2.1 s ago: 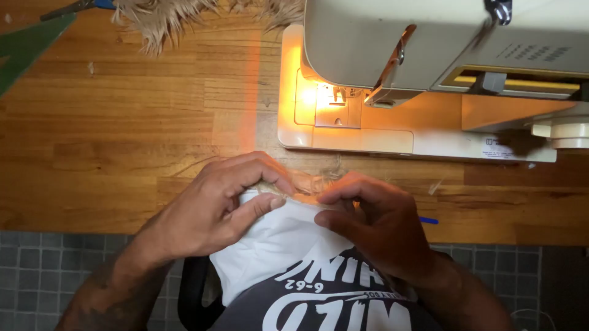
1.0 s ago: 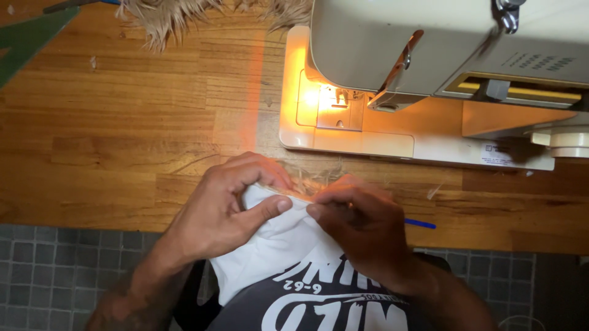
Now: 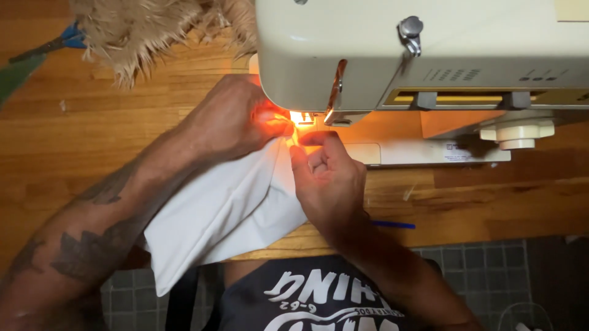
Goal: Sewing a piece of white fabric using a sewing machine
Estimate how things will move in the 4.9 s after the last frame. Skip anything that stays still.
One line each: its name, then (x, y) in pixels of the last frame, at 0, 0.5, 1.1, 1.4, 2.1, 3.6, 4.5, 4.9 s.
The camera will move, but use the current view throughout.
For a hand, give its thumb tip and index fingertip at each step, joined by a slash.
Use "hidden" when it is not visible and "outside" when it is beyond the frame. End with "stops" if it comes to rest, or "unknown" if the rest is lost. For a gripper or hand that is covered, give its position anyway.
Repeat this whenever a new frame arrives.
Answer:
left hand: (282, 125)/(265, 125) (306, 114)/(297, 106) (300, 109)/(272, 107) (290, 103)/(272, 97) (281, 105)/(271, 108) (263, 84)/(254, 70) (287, 153)/(294, 147) (288, 160)/(300, 146)
right hand: (295, 151)/(306, 151) (295, 152)/(298, 154) (295, 153)/(296, 155) (297, 151)/(299, 154) (302, 150)/(336, 169) (298, 150)/(314, 139) (304, 178)/(325, 153) (308, 171)/(313, 169)

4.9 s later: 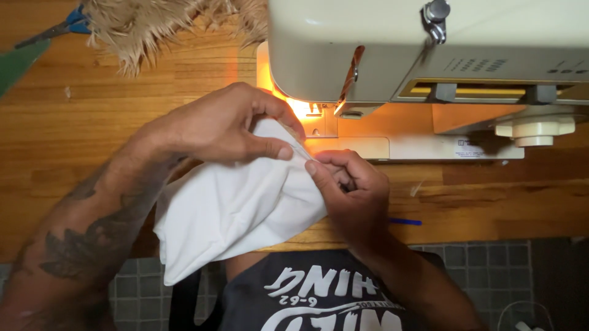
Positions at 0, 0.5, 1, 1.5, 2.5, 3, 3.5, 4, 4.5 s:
white fabric piece with fur lining: (237, 200) (238, 202) (238, 204) (239, 202) (231, 162) (228, 149) (229, 143) (231, 137) (236, 136)
left hand: (292, 154)/(304, 140) (290, 147)/(298, 146) (292, 142)/(293, 144) (283, 132)/(281, 137) (309, 76)/(282, 69) (310, 55)/(286, 46) (309, 51)/(291, 42) (315, 49)/(300, 41) (311, 47)/(300, 39)
right hand: (312, 166)/(317, 164) (306, 171)/(313, 162) (310, 166)/(310, 165) (312, 161)/(313, 160) (309, 141)/(309, 120) (308, 137)/(311, 119) (306, 139)/(316, 128) (311, 142)/(317, 124) (414, 93)/(415, 51)

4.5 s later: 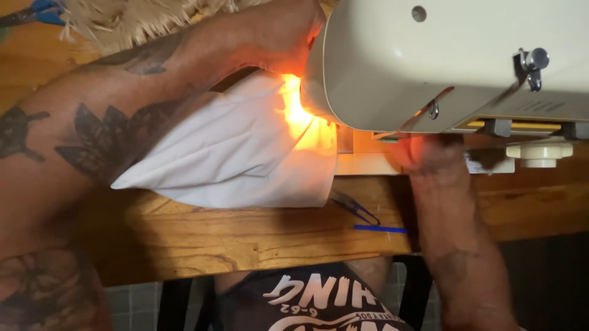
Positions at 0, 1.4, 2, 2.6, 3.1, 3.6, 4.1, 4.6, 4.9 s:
white fabric piece with fur lining: (241, 149) (245, 154) (213, 149) (206, 153) (214, 151) (207, 152) (208, 148) (207, 144) (205, 139)
left hand: (324, 59)/(312, 50) (339, 66)/(334, 58) (304, 157)/(305, 136) (307, 135)/(301, 129) (318, 143)/(301, 129) (316, 143)/(305, 119) (317, 139)/(309, 109) (317, 136)/(308, 103) (313, 132)/(308, 105)
right hand: (430, 112)/(433, 72) (338, 177)/(319, 149) (319, 178)/(324, 149) (317, 178)/(324, 150) (326, 172)/(330, 151) (323, 172)/(328, 152) (324, 170)/(328, 147) (329, 166)/(331, 144) (315, 172)/(327, 142)

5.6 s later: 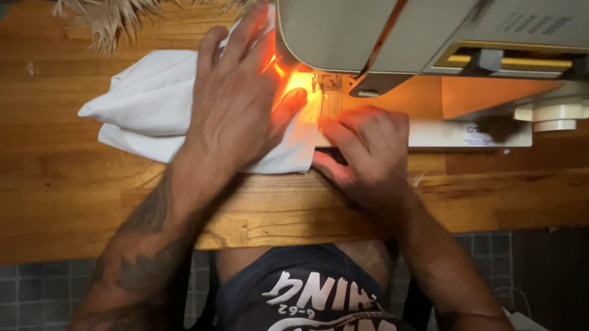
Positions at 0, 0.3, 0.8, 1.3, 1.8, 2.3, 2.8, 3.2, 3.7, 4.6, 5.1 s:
white fabric piece with fur lining: (182, 103) (219, 106) (206, 90) (207, 112) (204, 130) (211, 133) (214, 136) (214, 134) (186, 127) (184, 116) (182, 109)
left hand: (300, 93)/(292, 64) (314, 169)/(291, 161) (273, 142)/(271, 143) (300, 163)/(298, 156) (299, 171)/(304, 162) (309, 181)/(309, 151) (311, 181)/(319, 158) (317, 188)/(319, 162) (290, 123)/(300, 87) (287, 119)/(298, 71) (291, 110)/(286, 77)
right hand: (304, 154)/(323, 128) (310, 171)/(309, 155) (280, 175)/(278, 155) (275, 208)/(277, 196) (298, 177)/(305, 168) (315, 170)/(316, 160) (323, 170)/(312, 170) (327, 158)/(332, 184) (321, 160)/(312, 166) (321, 156)/(321, 158) (324, 146)/(328, 147)

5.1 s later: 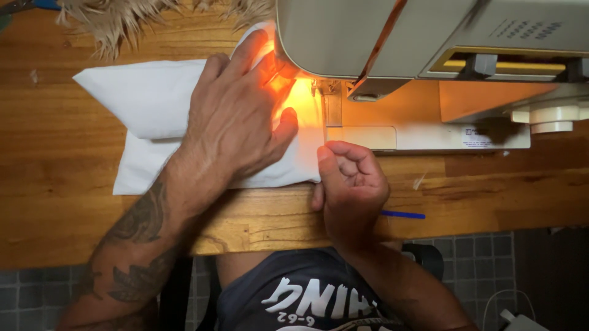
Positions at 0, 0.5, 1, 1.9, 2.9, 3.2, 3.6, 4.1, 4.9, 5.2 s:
white fabric piece with fur lining: (182, 115) (182, 104) (213, 110) (205, 106) (176, 49) (185, 48) (201, 30) (200, 42) (235, 154) (237, 154)
left hand: (290, 115)/(285, 83) (291, 102)/(293, 66) (284, 156)/(268, 171) (254, 165)/(247, 175) (265, 148)/(230, 102) (263, 124)/(229, 96) (248, 101)/(243, 96) (241, 135)/(223, 99) (329, 234)/(321, 218) (328, 228)/(323, 214)
right hand: (323, 151)/(327, 152) (324, 136)/(325, 140) (308, 180)/(305, 174) (282, 163)/(284, 165) (287, 150)/(299, 149) (276, 139)/(286, 98) (273, 108)/(268, 111) (305, 131)/(313, 139) (309, 193)/(311, 190) (323, 187)/(325, 194)

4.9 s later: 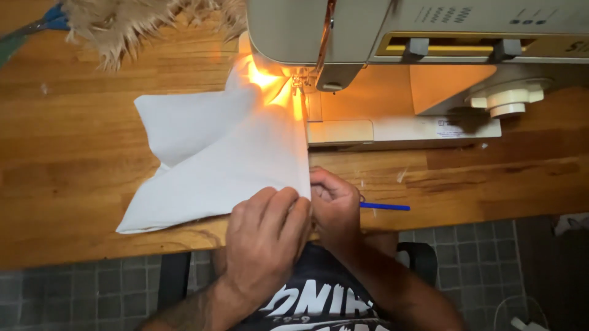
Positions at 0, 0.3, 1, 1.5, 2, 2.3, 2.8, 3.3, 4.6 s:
left hand: (309, 215)/(303, 202) (309, 211)/(306, 200) (307, 201)/(304, 198) (296, 207)/(295, 205) (284, 199)/(279, 200) (291, 197)/(287, 199) (273, 200)/(276, 199) (291, 196)/(287, 194) (298, 165)/(281, 147)
right hand: (298, 186)/(299, 184) (310, 181)/(312, 187) (312, 161)/(303, 163) (308, 163)/(303, 168) (289, 173)/(283, 173) (309, 170)/(312, 176) (301, 149)/(320, 144) (312, 144)/(310, 151) (312, 150)/(308, 158)

